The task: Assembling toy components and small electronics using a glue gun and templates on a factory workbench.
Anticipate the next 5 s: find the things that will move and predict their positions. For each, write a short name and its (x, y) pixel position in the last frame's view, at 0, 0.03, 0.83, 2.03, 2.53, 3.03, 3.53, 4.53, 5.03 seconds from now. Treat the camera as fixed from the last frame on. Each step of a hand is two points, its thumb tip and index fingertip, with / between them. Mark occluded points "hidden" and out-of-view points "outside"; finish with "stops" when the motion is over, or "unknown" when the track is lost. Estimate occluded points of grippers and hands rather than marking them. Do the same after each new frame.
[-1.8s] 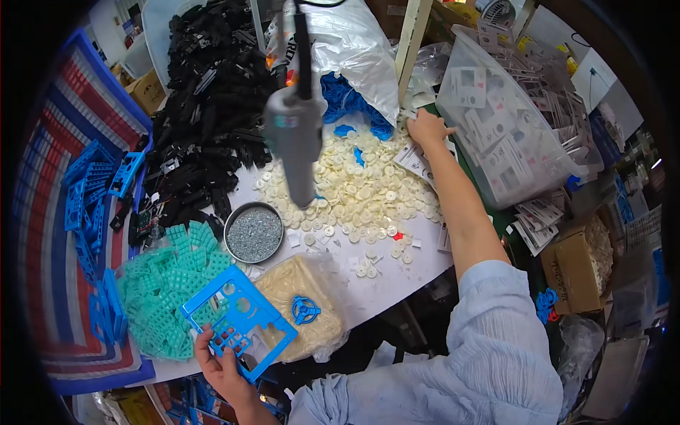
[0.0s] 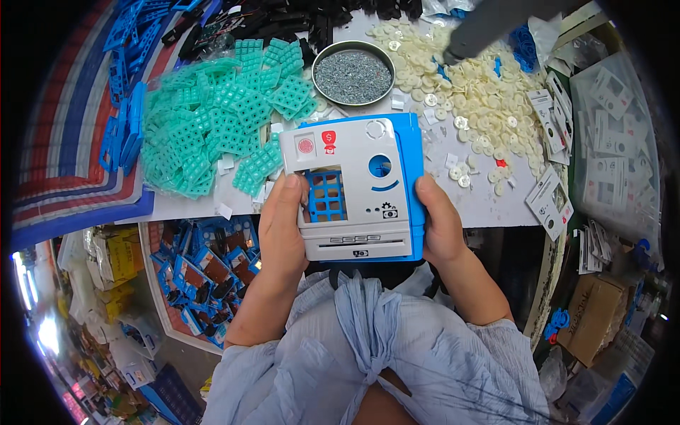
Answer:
blue plastic toy panel: (361, 188) (362, 188) (358, 185) (350, 193) (340, 198) (351, 195) (350, 197) (358, 153) (354, 152)
white printed faceplate: (347, 191) (346, 190) (345, 192) (333, 209) (332, 218) (342, 215) (341, 215) (351, 168) (347, 166)
left hand: (285, 174)/(299, 200) (282, 175)/(296, 201) (290, 182)/(307, 179) (277, 200)/(292, 186) (264, 215)/(230, 182) (345, 182)/(326, 157) (354, 168)/(341, 150) (275, 143)/(318, 149) (261, 117)/(305, 124)
right hand: (423, 170)/(385, 166) (423, 167)/(386, 165) (409, 181)/(373, 165) (378, 218)/(362, 179) (364, 232)/(349, 195) (374, 230)/(365, 198) (368, 231)/(365, 194) (393, 177)/(397, 165) (387, 176)/(400, 161)

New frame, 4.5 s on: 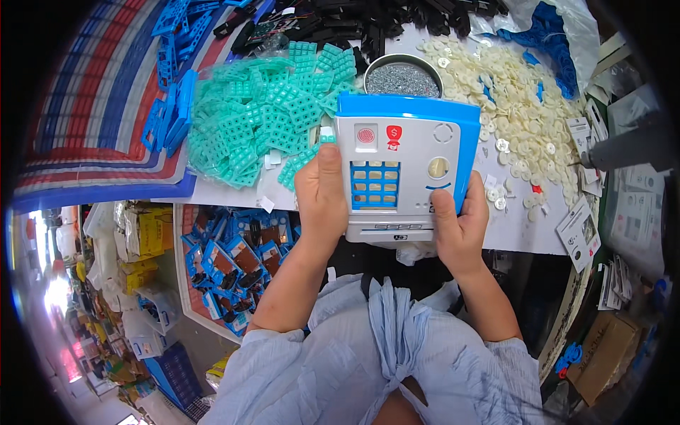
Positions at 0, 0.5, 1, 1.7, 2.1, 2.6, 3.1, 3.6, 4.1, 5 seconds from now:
blue plastic toy panel: (404, 165) (400, 163) (399, 168) (402, 157) (412, 153) (425, 144) (453, 150) (444, 157) (439, 156) (393, 225)
white printed faceplate: (395, 178) (392, 176) (389, 179) (388, 169) (399, 164) (416, 154) (443, 168) (432, 176) (433, 171) (394, 220)
left hand: (327, 146)/(365, 156) (316, 120)/(356, 131) (322, 109)/(364, 129) (319, 141)/(359, 160) (328, 142)/(365, 165) (415, 187)/(382, 136) (424, 210)/(394, 152) (416, 189)/(392, 155) (404, 202)/(384, 145) (358, 167)/(371, 168)
right hand: (434, 191)/(439, 180) (429, 190)/(442, 177) (419, 200)/(437, 188) (412, 200)/(440, 184) (432, 188)/(449, 175) (450, 183)/(460, 163) (478, 212)/(490, 157) (463, 222)/(486, 165) (462, 207)/(480, 157) (451, 224)/(449, 221)

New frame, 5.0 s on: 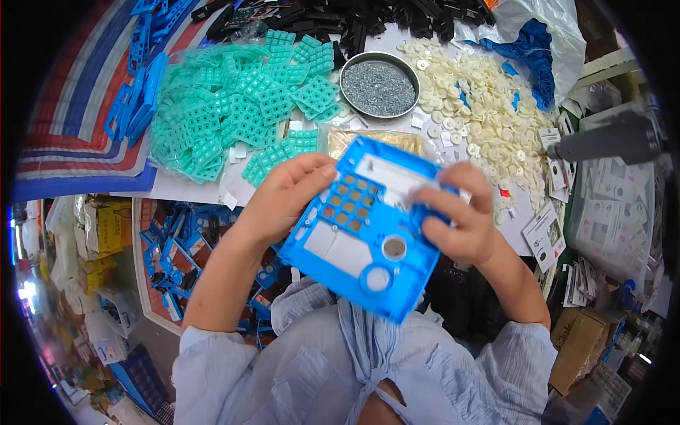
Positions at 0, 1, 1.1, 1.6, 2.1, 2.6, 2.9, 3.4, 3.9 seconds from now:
blue plastic toy panel: (367, 226) (372, 188) stops
white printed faceplate: (367, 221) (368, 183) (368, 182) (371, 173) stops
small cream plastic disc: hidden hidden hidden hidden (473, 149) (392, 244) (387, 241) (396, 214) (392, 202)
left hand: (331, 165)/(343, 166) (333, 180)/(330, 161) (338, 179)/(337, 157) (360, 216)/(378, 193) (353, 180)/(367, 165) (383, 250)/(381, 256) (383, 250)/(377, 245) (367, 220)/(376, 204) (362, 219)/(382, 203)
right hand: (425, 226)/(424, 224) (409, 178)/(407, 152) (409, 179)/(407, 153) (458, 167)/(458, 153) (472, 152)/(475, 146) (397, 252)/(400, 243) (393, 253)/(394, 235) (406, 216)/(417, 213) (401, 202)/(412, 206)

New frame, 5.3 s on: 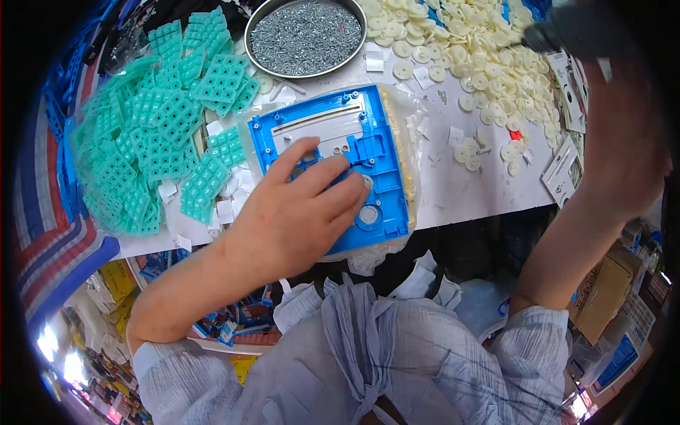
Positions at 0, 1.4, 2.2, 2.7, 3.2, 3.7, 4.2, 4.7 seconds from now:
gray electric screwdriver: (590, 30) (614, 229) (603, 221) (555, 176) (537, 212) (609, 95) (604, 81) (604, 81)
green rubber keypad: hidden hidden hidden hidden hidden (167, 145) (259, 184) (324, 194)
left hand: (330, 221)/(361, 190) (373, 217)/(372, 213) (362, 250)/(363, 194) (343, 241)/(358, 197) (349, 229)/(350, 209) (178, 144)/(165, 138) (232, 207)/(223, 196) (263, 223)/(256, 211)
right hand: (626, 86)/(605, 45) (534, 372)/(564, 248) (547, 301)/(553, 199) (401, 215)/(402, 147) (345, 223)/(366, 190) (610, 74)/(578, 10) (382, 257)/(435, 229) (317, 200)/(310, 180)

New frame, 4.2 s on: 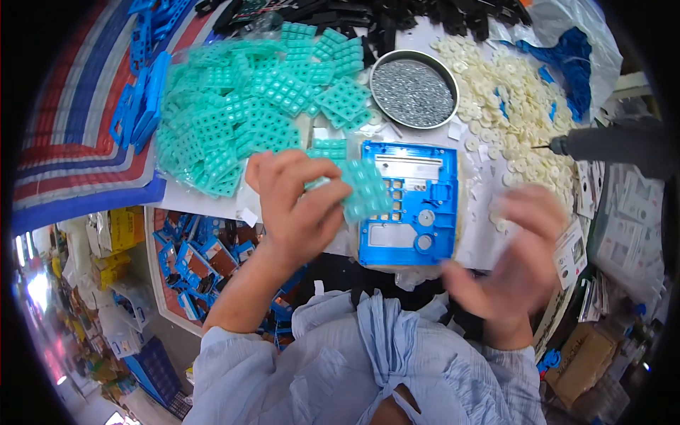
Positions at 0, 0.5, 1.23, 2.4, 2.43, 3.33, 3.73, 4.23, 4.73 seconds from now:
green rubber keypad: (359, 189) (399, 216) (386, 200) stops
brown circuit board with wires: hidden hidden hidden (259, 12) (262, 13) (393, 215) (359, 225) (320, 205) (283, 196)
left hand: (331, 198)/(342, 185) (343, 222)/(348, 210) (357, 237)/(370, 223) (261, 12)/(239, 14) (265, 15)/(241, 16) (311, 248)/(313, 229) (346, 237)/(352, 214) (299, 219)/(317, 186) (265, 205)/(272, 171)
right hand: (454, 258)/(502, 232) (399, 217)/(396, 201) (388, 189)/(384, 164) (431, 264)/(433, 231) (432, 266)/(435, 233) (417, 188)/(395, 165) (410, 214)/(395, 193) (399, 200)/(390, 190) (443, 227)/(435, 224)

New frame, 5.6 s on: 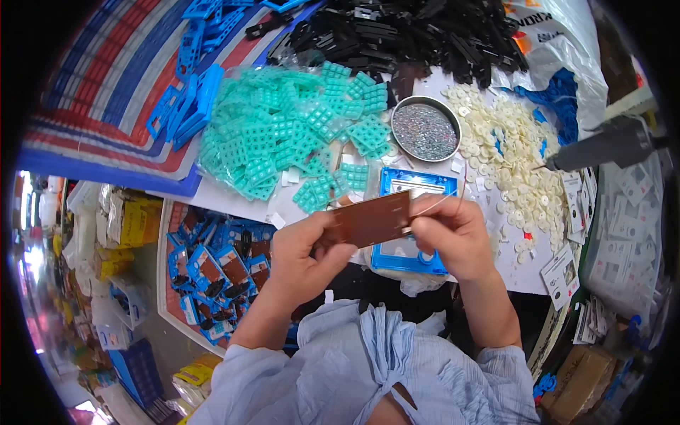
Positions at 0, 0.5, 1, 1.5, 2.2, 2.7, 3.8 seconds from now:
brown circuit board with wires: (370, 220) (395, 212) (363, 260) (345, 212) (406, 310) (409, 293) (407, 215)
left hand: (347, 241)/(347, 217) (385, 256)/(373, 217) (375, 261)/(380, 243) (348, 231)/(361, 215) (397, 320)/(401, 310) (401, 306)/(411, 290) (365, 287)/(368, 258)
right hand: (415, 225)/(405, 215) (426, 219)/(418, 210) (403, 258)/(396, 244) (423, 237)/(419, 237) (500, 337)/(508, 296) (459, 327)/(467, 280) (407, 205)/(404, 186)

